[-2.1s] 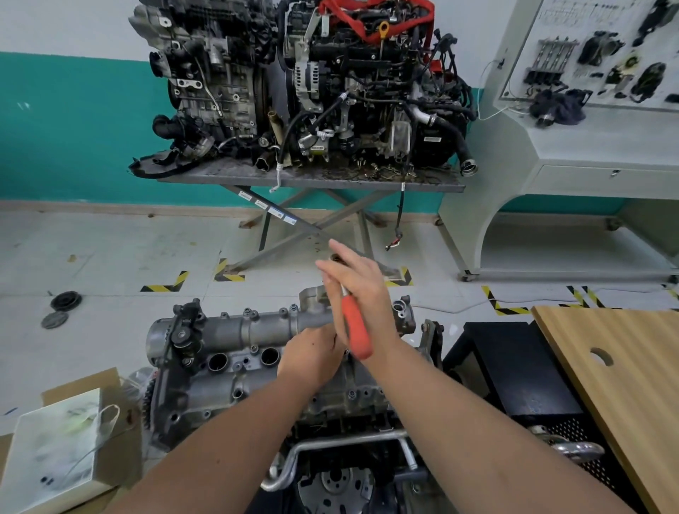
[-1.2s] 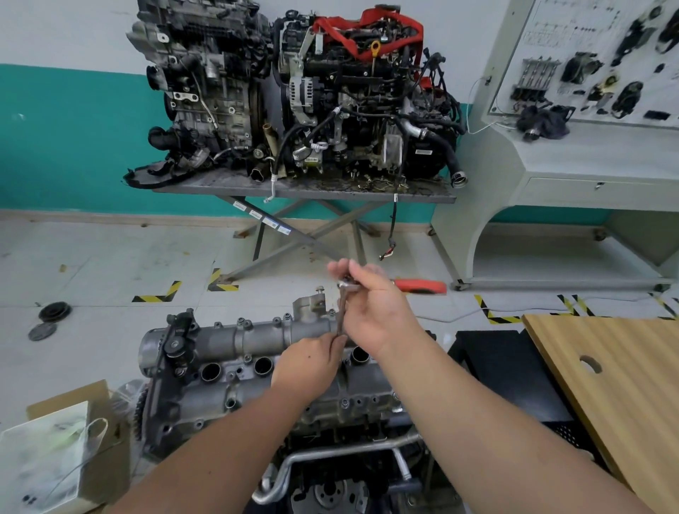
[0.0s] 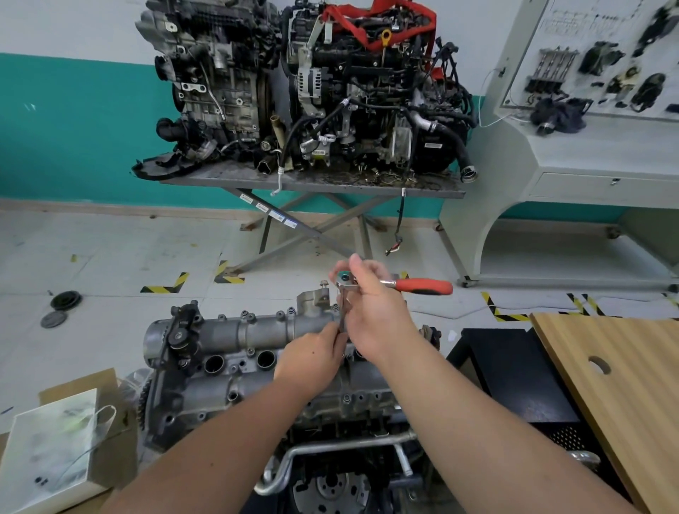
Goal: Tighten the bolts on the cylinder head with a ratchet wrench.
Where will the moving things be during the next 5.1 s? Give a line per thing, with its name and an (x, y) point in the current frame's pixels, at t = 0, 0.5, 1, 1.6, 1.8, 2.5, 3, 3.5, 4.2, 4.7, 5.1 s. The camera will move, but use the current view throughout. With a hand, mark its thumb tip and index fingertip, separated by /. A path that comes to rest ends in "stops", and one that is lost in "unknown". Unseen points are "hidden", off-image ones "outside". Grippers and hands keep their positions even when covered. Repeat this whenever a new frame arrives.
red-handled ratchet wrench: (401, 285) (301, 311) (299, 298) (388, 279) (365, 294) (298, 269) (390, 288) (304, 298) (346, 252) (331, 311) (306, 303)
left hand: (344, 331)/(334, 340) (337, 334)/(329, 343) (346, 331)/(336, 336) (341, 333)/(328, 353) (333, 334)/(327, 356) (346, 334)/(334, 347) (344, 332)/(330, 351) (341, 333)/(336, 346) (348, 336)/(333, 350) (340, 332)/(337, 329) (344, 334)/(335, 340)
right hand: (349, 257)/(348, 263) (320, 295)/(312, 264) (323, 286)/(312, 262) (333, 276)/(355, 280) (326, 272)/(313, 255) (321, 267)/(326, 274) (339, 262)/(331, 259) (311, 299)/(317, 251) (329, 275)/(330, 277) (344, 286)/(324, 267) (321, 296)/(312, 256)

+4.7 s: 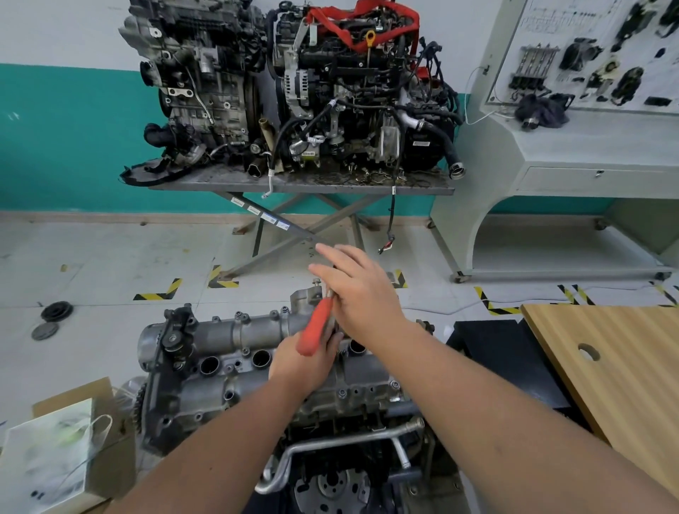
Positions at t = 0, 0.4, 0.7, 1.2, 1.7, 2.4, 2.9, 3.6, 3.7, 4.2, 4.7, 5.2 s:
red-handled ratchet wrench: (324, 307) (298, 300) (297, 266) (295, 260) (371, 243) (299, 258) (283, 309) (277, 297) (278, 320) (280, 304) (352, 342) (377, 323)
left hand: (334, 328)/(331, 325) (338, 330)/(329, 337) (341, 332)/(330, 341) (342, 334)/(326, 350) (344, 333)/(331, 345) (341, 334)/(328, 355) (340, 333)/(331, 342) (331, 335)/(327, 340) (333, 334)/(333, 326) (336, 332)/(327, 342) (319, 341)/(320, 346) (339, 336)/(331, 350)
right hand: (335, 282)/(315, 264) (312, 292)/(303, 254) (313, 267)/(331, 282) (301, 275)/(300, 282) (359, 258)/(348, 258) (306, 264)/(321, 287) (292, 307)/(314, 308) (285, 301)/(313, 306) (286, 319)/(312, 314) (287, 304)/(307, 297) (318, 288)/(314, 290) (334, 275)/(317, 274)

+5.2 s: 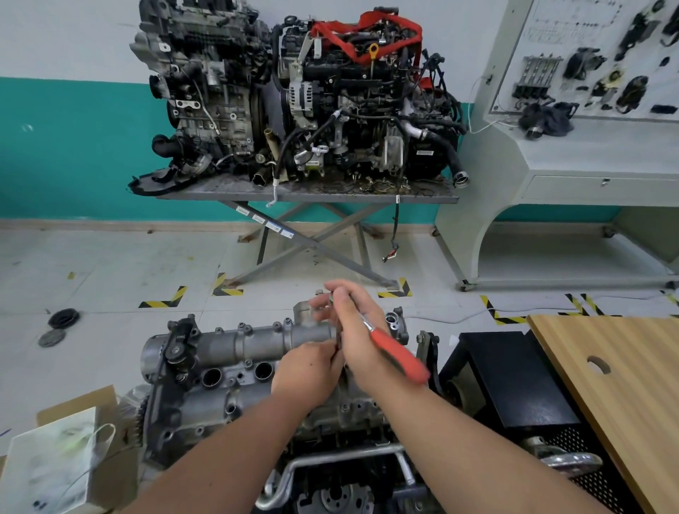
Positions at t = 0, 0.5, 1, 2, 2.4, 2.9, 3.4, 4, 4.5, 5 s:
red-handled ratchet wrench: (380, 338) (329, 260) (328, 265) (294, 330) (299, 270) (377, 298) (296, 332) (303, 261) (384, 284) (318, 308)
left hand: (342, 349)/(334, 363) (343, 344)/(330, 363) (346, 344)/(331, 363) (332, 348)/(329, 346) (345, 340)/(330, 366) (335, 343)/(326, 364) (325, 347)/(324, 347) (280, 269)/(310, 286) (384, 289)/(363, 292) (342, 268)/(366, 270)
right hand: (337, 288)/(320, 288) (315, 276)/(316, 289) (330, 292)/(309, 290) (323, 305)/(310, 291) (300, 293)/(305, 302) (327, 268)/(318, 254) (326, 301)/(304, 282) (312, 269)/(310, 292) (321, 335)/(323, 358) (336, 336)/(330, 350)

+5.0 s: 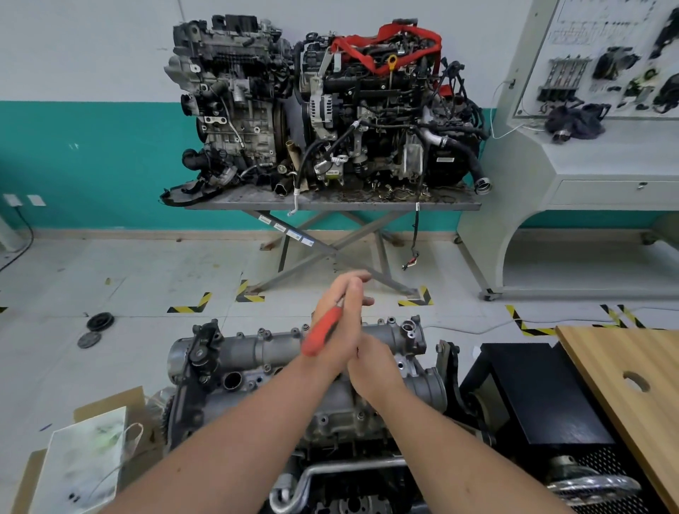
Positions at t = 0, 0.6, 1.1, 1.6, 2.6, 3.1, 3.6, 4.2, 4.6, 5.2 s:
red-handled ratchet wrench: (333, 315) (353, 261) (403, 316) (322, 282) (387, 342) (318, 284) (348, 266) (416, 325) (309, 293) (370, 270)
steel socket extension bar: (353, 339) (355, 332) (359, 330) (364, 328) (362, 326) (361, 325) (360, 335) (358, 330) (357, 327) (350, 337)
left hand: (358, 276)/(381, 278) (366, 283)/(368, 291) (394, 304)/(359, 307) (352, 266)/(376, 282) (397, 315)/(379, 310) (349, 267)/(361, 276) (369, 286)/(367, 280) (406, 312)/(375, 313) (338, 274)/(376, 294) (365, 296)/(367, 306)

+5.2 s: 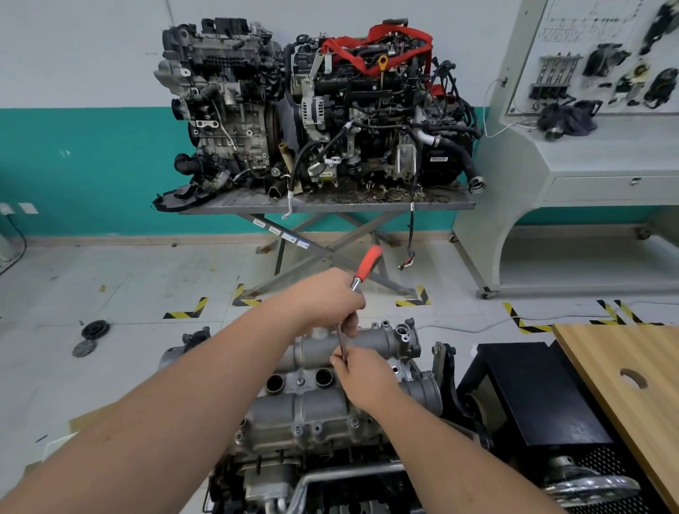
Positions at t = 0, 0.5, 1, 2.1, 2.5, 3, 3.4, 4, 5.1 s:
red-handled ratchet wrench: (361, 274) (334, 333) (327, 268) (405, 324) (406, 352) (397, 348) (393, 318) (417, 356) outside
steel socket extension bar: (343, 342) (344, 338) (345, 335) (349, 347) (356, 341) (347, 341) (341, 319) (403, 343) outside
left hand: (356, 301)/(358, 311) (366, 302)/(372, 285) (344, 272)/(362, 296) (381, 315)/(374, 301) (372, 336)/(373, 343) (364, 329)/(359, 362) (360, 316)/(349, 348) (400, 360)/(408, 366) outside
right hand: (334, 352)/(338, 365) (341, 349)/(340, 357) (336, 350)/(341, 361) (388, 293)/(364, 325) (355, 307)/(350, 312) (350, 313)/(337, 318) (356, 280)/(356, 275) (401, 301)/(430, 282) outside

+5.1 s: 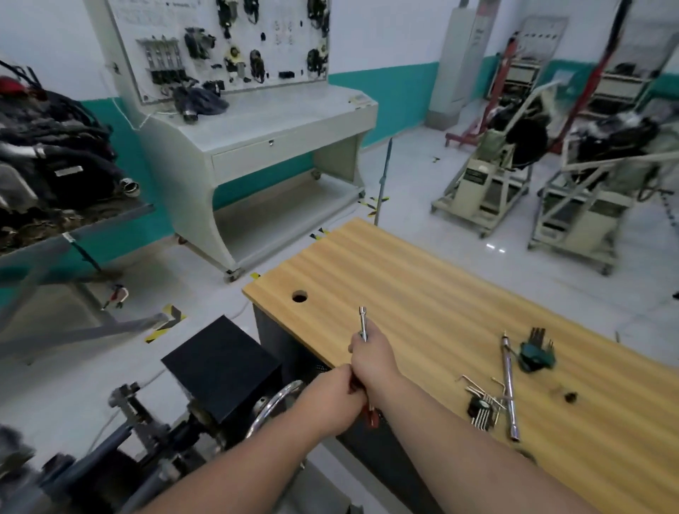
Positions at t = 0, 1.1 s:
red-handled ratchet wrench: (371, 408) (398, 364)
steel socket extension bar: (363, 339) (402, 343)
left hand: (361, 391)/(364, 391) (403, 368)/(399, 376)
right hand: (359, 335)/(350, 324) (406, 345)/(401, 337)

